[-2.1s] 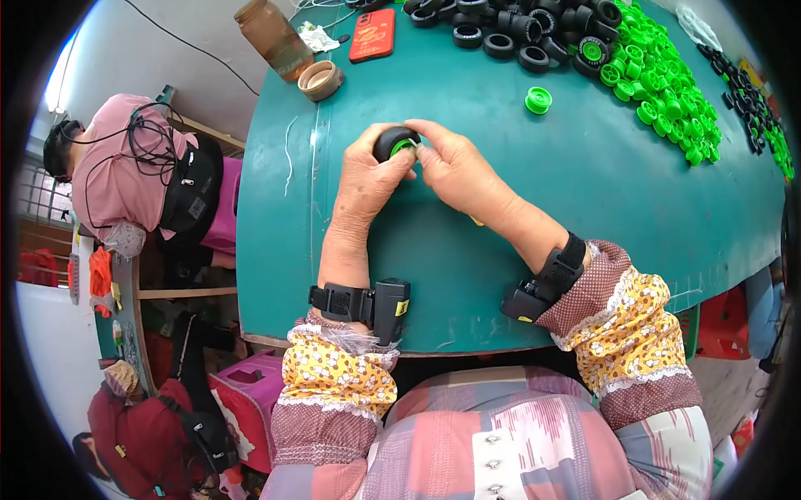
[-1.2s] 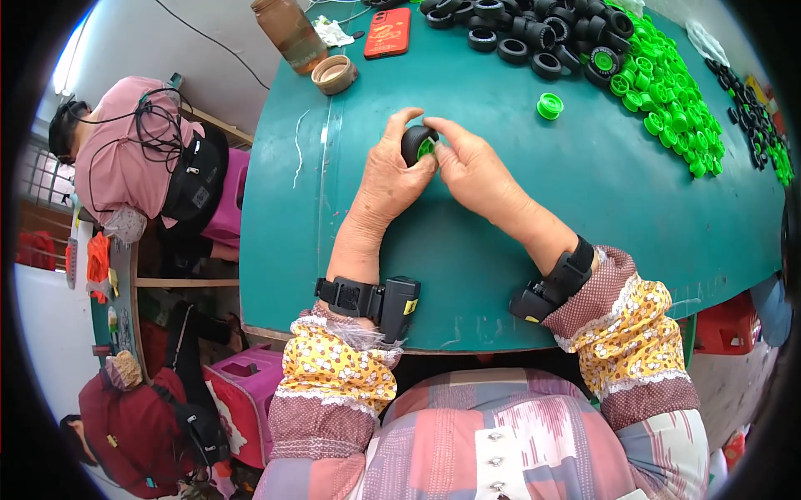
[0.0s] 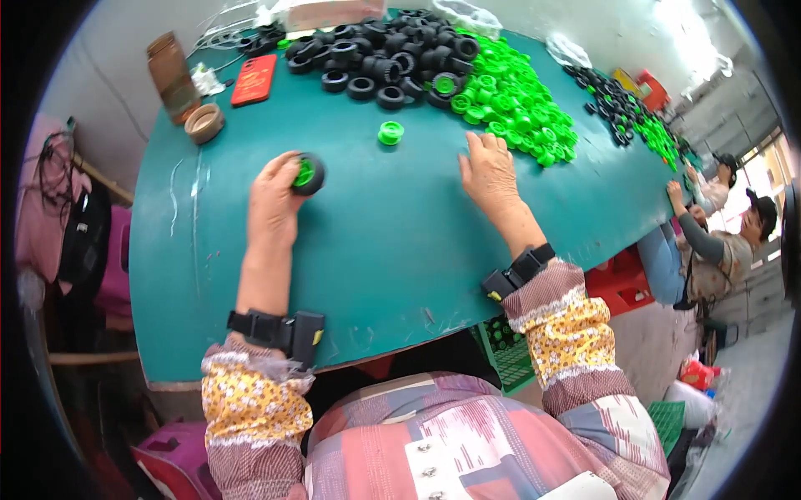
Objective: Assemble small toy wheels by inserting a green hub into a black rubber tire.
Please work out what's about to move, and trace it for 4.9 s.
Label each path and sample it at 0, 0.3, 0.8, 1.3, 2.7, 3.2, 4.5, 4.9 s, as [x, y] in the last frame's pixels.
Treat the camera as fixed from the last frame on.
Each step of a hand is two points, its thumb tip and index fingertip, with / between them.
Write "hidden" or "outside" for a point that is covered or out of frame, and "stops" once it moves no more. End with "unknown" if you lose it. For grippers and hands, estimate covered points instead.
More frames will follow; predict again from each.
toy wheel, black tire with green hub: [305, 174] [307, 165] [312, 170] [316, 169] [323, 172] [321, 169] [328, 174] [342, 164]
yellow-handled screwdriver: [468, 162] [518, 163] stops
left hand: [292, 160]/[298, 152] [296, 156]/[298, 151] [302, 153]/[311, 161] [315, 163]/[315, 157] [307, 156]/[309, 157] [301, 152]/[316, 155] [314, 162]/[315, 167] [335, 168]/[339, 162]
right hand: [463, 154]/[470, 139] [320, 159]/[315, 164] [322, 162]/[310, 162] [327, 151]/[320, 160] [323, 155]/[323, 156] [335, 145]/[324, 157] [338, 155]/[335, 170] [381, 154]/[361, 168]

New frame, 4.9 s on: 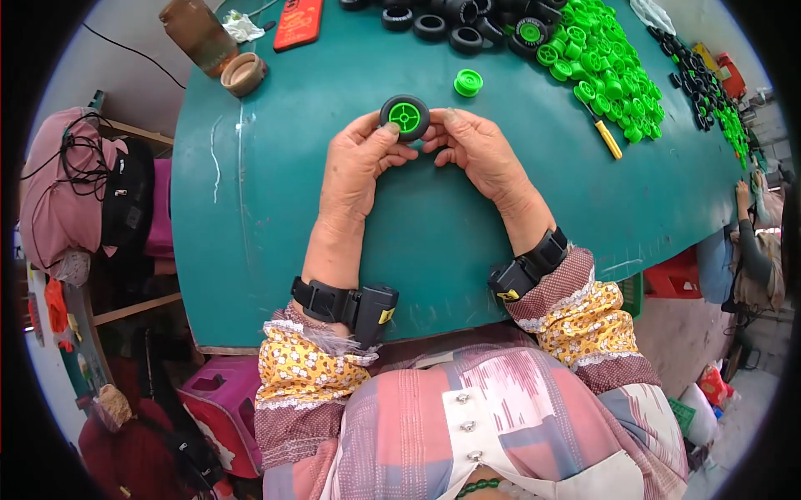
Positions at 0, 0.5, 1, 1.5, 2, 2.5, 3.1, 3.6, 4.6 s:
toy wheel, black tire with green hub: [404, 117] [412, 145] [370, 121] [392, 115] [399, 117] [416, 129] [411, 132] [404, 137] [404, 154]
left hand: [396, 123]/[401, 114] [413, 121]/[404, 117] [347, 99]/[361, 116] [380, 114]/[382, 106] [386, 121]/[385, 105] [417, 139]/[422, 132] [408, 142]/[418, 136] [407, 133]/[417, 124] [394, 118]/[395, 132]
right hand: [451, 108]/[426, 121] [418, 123]/[405, 133] [389, 94]/[368, 119] [402, 107]/[393, 117] [384, 146]/[398, 97] [397, 152]/[412, 113] [393, 157]/[410, 119] [384, 162]/[401, 115] [405, 120]/[407, 144]

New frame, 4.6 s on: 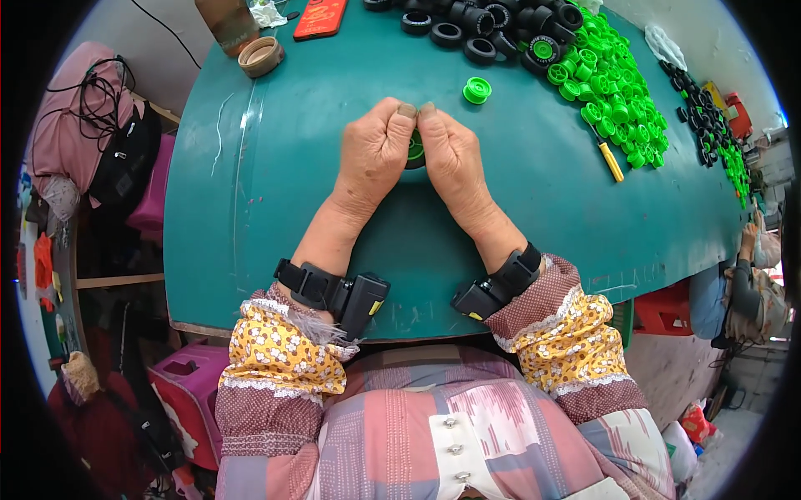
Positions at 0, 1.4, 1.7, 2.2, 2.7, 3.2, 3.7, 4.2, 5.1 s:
toy wheel, black tire with green hub: [414, 145] [410, 132] [413, 128] [404, 112] [420, 126] [411, 119] [394, 131] [406, 145] [417, 130]
left hand: [410, 107]/[408, 123] [406, 97]/[407, 104] [406, 94]/[407, 106] [393, 91]/[399, 106] [411, 99]/[409, 107] [385, 88]/[402, 113] [374, 86]/[393, 113] [399, 94]/[402, 120] [394, 102]/[408, 109]
right hand: [420, 111]/[418, 137] [418, 104]/[404, 132] [428, 103]/[409, 131] [434, 102]/[405, 125] [440, 101]/[414, 130] [441, 102]/[408, 131] [422, 111]/[409, 137] [421, 116]/[415, 137] [400, 151]/[418, 105]

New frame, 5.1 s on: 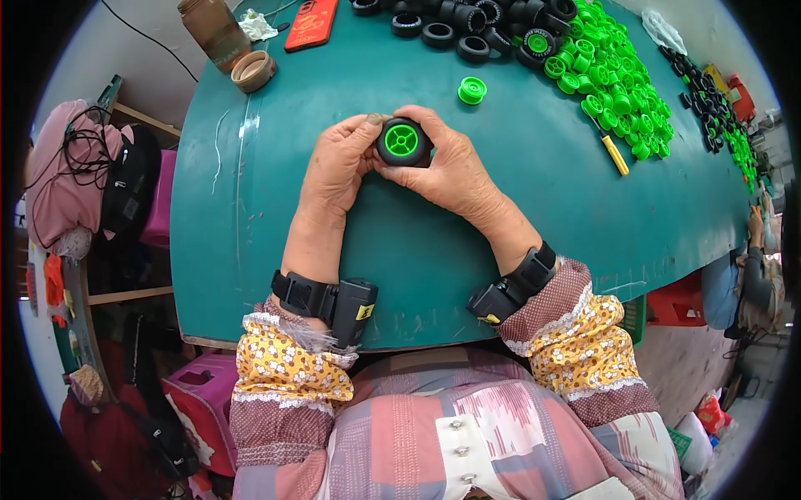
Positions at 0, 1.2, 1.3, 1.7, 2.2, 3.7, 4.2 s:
toy wheel, black tire with green hub: [403, 141] [398, 150] [397, 153] [405, 129] [393, 144] [423, 141] [642, 298]
left hand: [377, 115]/[393, 119] [401, 127]/[409, 121] [402, 129]/[410, 122] [385, 118]/[399, 119] [387, 121]/[400, 118] [408, 122]/[426, 128] [378, 110]/[391, 113]
right hand: [385, 166]/[402, 115] [380, 175]/[400, 120] [378, 175]/[399, 119] [392, 152]/[411, 99] [417, 128]/[405, 134] [403, 168]/[417, 120] [629, 312]/[637, 290]

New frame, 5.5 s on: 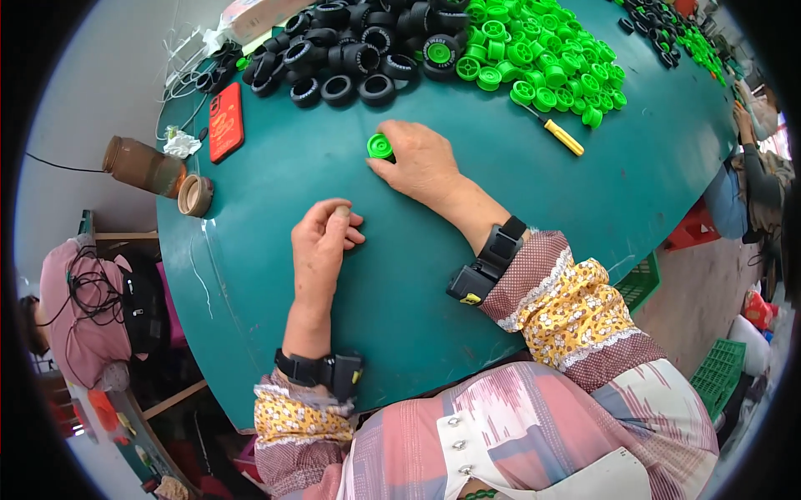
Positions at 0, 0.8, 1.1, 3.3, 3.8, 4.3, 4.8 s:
left hand: [344, 206]/[352, 203] [122, 198]/[130, 171] [166, 206]/[179, 178] unknown
right hand: [376, 159]/[386, 135] [279, 399]/[248, 366] [279, 430]/[256, 403] [273, 418]/[261, 397] [407, 137]/[407, 127] [431, 120]/[431, 121] [426, 129]/[428, 123]

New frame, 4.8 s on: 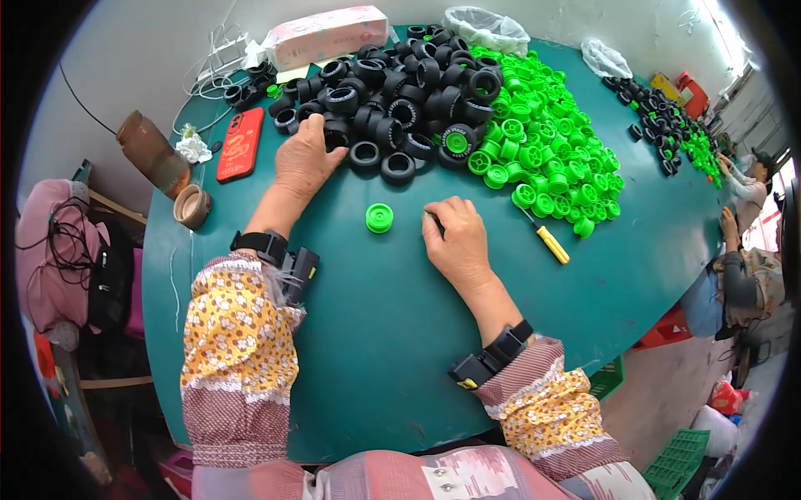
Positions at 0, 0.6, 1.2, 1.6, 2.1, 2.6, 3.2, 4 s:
green plastic hub: [378, 219] [378, 219] [369, 261] [360, 270] [364, 290] [337, 290] [341, 296] [336, 288]
black rubber tire: [333, 135] [321, 186] [305, 298] [298, 277] [334, 300] [337, 294] [328, 305] [322, 295]
left hand: [341, 150]/[320, 126] [315, 175]/[313, 166] [329, 295]/[306, 243] [293, 252]/[310, 243] [354, 285]/[351, 255] [320, 274]/[344, 264] [336, 285]/[338, 262] [334, 271]/[326, 252]
right hand: [427, 218]/[430, 212] [407, 226]/[415, 202] [372, 262]/[377, 236] [364, 272]/[366, 247] [355, 295]/[378, 278] [337, 279]/[351, 259] [347, 273]/[331, 259] [347, 264]/[335, 256]

